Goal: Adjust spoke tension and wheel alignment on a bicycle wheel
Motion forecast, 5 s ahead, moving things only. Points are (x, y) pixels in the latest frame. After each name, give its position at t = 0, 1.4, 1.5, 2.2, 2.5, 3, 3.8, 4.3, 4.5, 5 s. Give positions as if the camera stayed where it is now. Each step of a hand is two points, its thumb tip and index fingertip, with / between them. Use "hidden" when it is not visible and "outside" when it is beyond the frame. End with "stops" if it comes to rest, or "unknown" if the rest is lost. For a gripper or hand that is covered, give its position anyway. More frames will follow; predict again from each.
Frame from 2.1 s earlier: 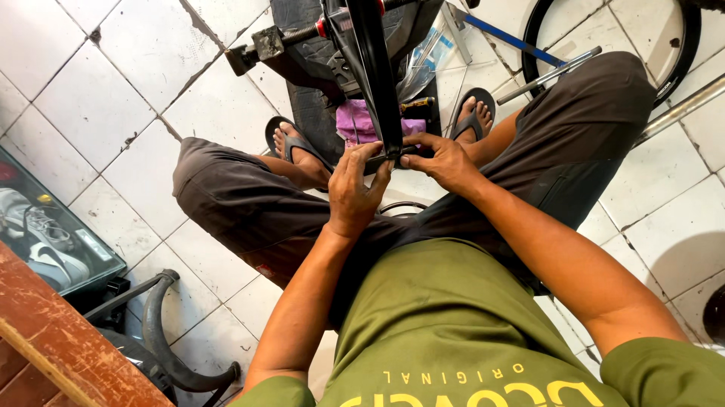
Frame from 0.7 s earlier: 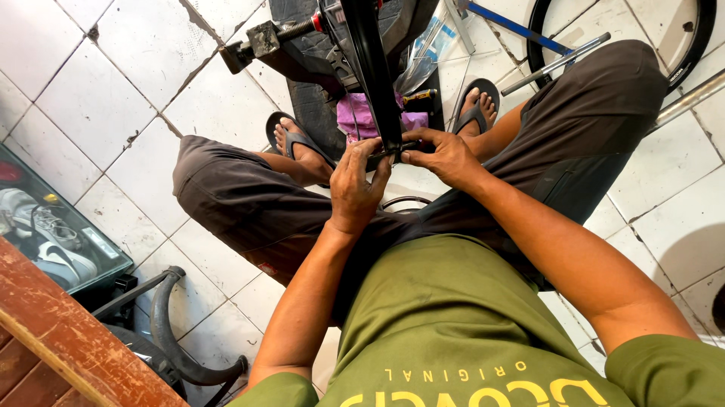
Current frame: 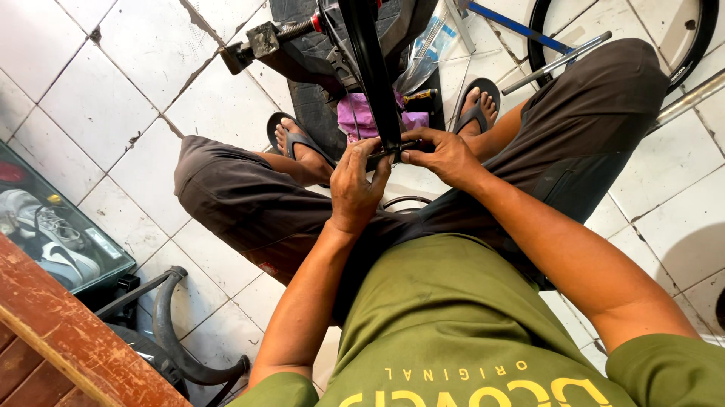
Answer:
black spoked bicycle wheel: (362, 28) (362, 28) (362, 28) (362, 28) (363, 13) outside (355, 7) outside outside outside
left hand: (390, 152)/(381, 139) (391, 152)/(382, 138) (391, 152)/(382, 138) (388, 149)/(381, 135) (373, 92)/(344, 51) (344, 78)/(348, 60) (379, 78)/(365, 59) (375, 78)/(366, 63) (375, 77)/(367, 62) (383, 74)/(374, 59)
right hand: (397, 153)/(395, 135) (398, 153)/(394, 134) (398, 153)/(395, 134) (400, 151)/(397, 133) (400, 154)/(395, 139) (414, 127)/(404, 121) (375, 92)/(382, 100) (379, 98)/(385, 96) (374, 91)/(381, 91) (383, 85)/(392, 88)

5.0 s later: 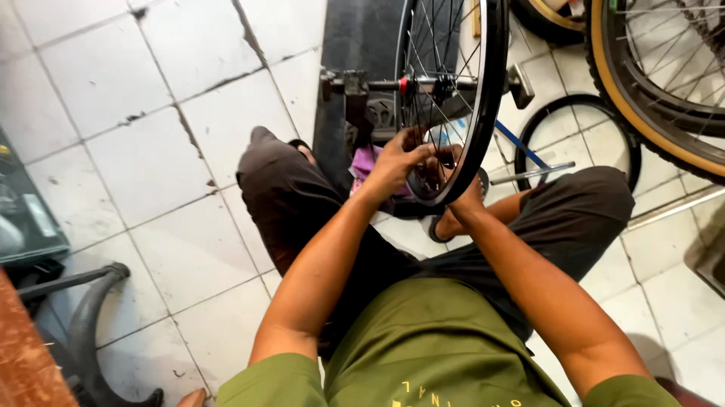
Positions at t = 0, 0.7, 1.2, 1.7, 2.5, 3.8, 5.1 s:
black spoked bicycle wheel: (449, 85) (459, 87) (457, 89) (452, 92) (462, 98) (453, 116) (453, 116)
left hand: (433, 146)/(423, 131) (432, 144)/(421, 130) (433, 146)/(421, 132) (433, 148)/(421, 131) (493, 74)/(468, 28) (441, 207)/(439, 192) (441, 205)/(438, 193)
right hand: (429, 154)/(432, 157) (410, 160)/(414, 164) (403, 165)/(409, 171) (428, 170)/(429, 164) (434, 210)/(438, 200) (433, 208)/(434, 196) (433, 208)/(432, 195)

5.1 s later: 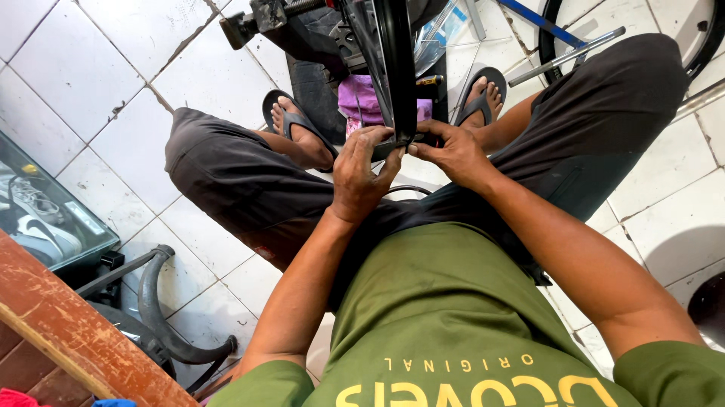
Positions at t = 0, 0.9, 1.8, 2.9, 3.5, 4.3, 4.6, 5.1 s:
left hand: (402, 142)/(392, 129) (403, 143)/(393, 130) (406, 133)/(391, 114) (372, 135)/(377, 130) (401, 144)/(389, 128) (400, 142)/(392, 129) (400, 142)/(392, 130) (384, 148)/(381, 125)

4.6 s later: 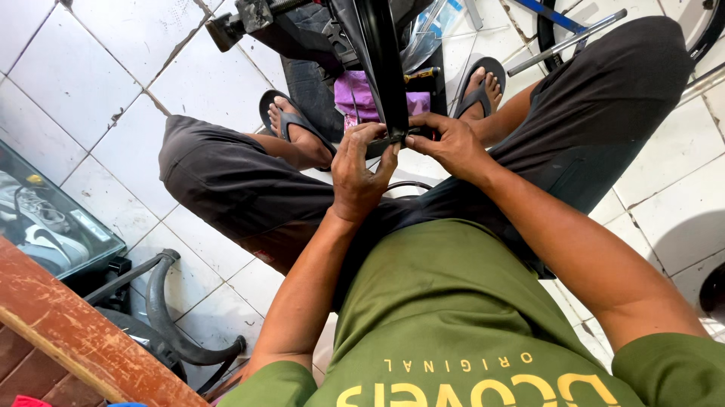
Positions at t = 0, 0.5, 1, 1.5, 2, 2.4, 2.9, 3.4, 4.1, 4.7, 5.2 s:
black spoked bicycle wheel: (372, 18) (372, 18) (382, 21) outside outside outside outside outside outside outside outside
left hand: (394, 139)/(385, 127) (377, 146)/(373, 123) (386, 126)/(368, 100) (386, 129)/(372, 116) (386, 132)/(373, 126) (367, 140)/(354, 132) (370, 139)/(357, 131) (375, 140)/(362, 130) (376, 139)/(366, 127) (377, 138)/(366, 128) (376, 140)/(368, 137)
right hand: (404, 136)/(401, 121) (406, 135)/(403, 120) (394, 151)/(394, 163) (396, 141)/(393, 168) (396, 142)/(393, 170) (397, 144)/(395, 171) stops

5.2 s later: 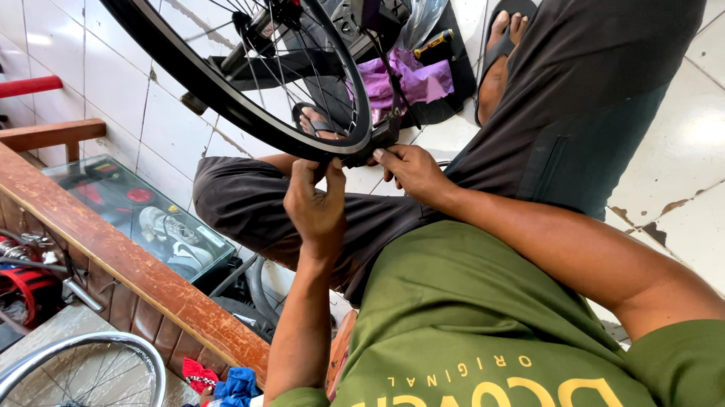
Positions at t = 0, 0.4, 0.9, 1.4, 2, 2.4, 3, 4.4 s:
left hand: (329, 161)/(321, 161) (303, 157)/(295, 152) (338, 164)/(326, 168) (330, 160)/(315, 160) (330, 159)/(313, 153) (330, 158)/(321, 156) (292, 154)/(277, 142) (315, 98)/(313, 77)
right hand: (376, 148)/(383, 174) (377, 148)/(383, 171) (377, 148)/(384, 174) (376, 149)/(383, 174) (376, 149)/(383, 174) (377, 150)/(384, 173) (378, 149)/(385, 176) (403, 171)/(396, 165)

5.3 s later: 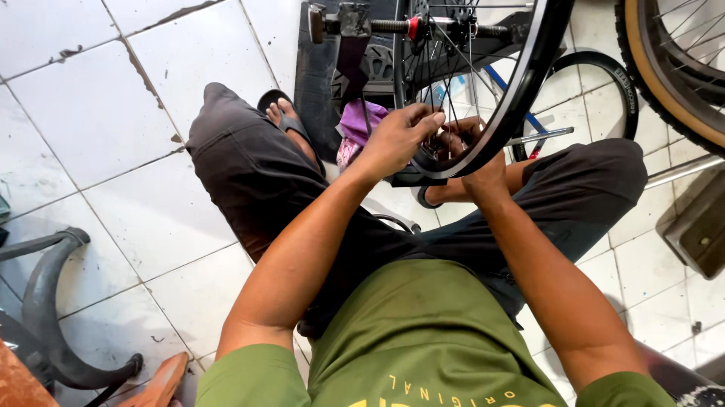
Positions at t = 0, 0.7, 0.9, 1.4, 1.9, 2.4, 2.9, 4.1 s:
left hand: (442, 115)/(441, 123) (434, 126)/(440, 117) (436, 125)/(444, 121) (450, 135)/(441, 131) (437, 122)/(429, 124) (435, 114)/(427, 114) (432, 115)/(433, 115) (431, 134)/(418, 141)
right hand: (447, 135)/(445, 128) (433, 126)/(430, 128) (433, 133)/(438, 138) (460, 127)/(449, 135) (437, 134)/(434, 135) (441, 134)/(442, 136) (428, 143)/(433, 138) (427, 134)/(425, 131)

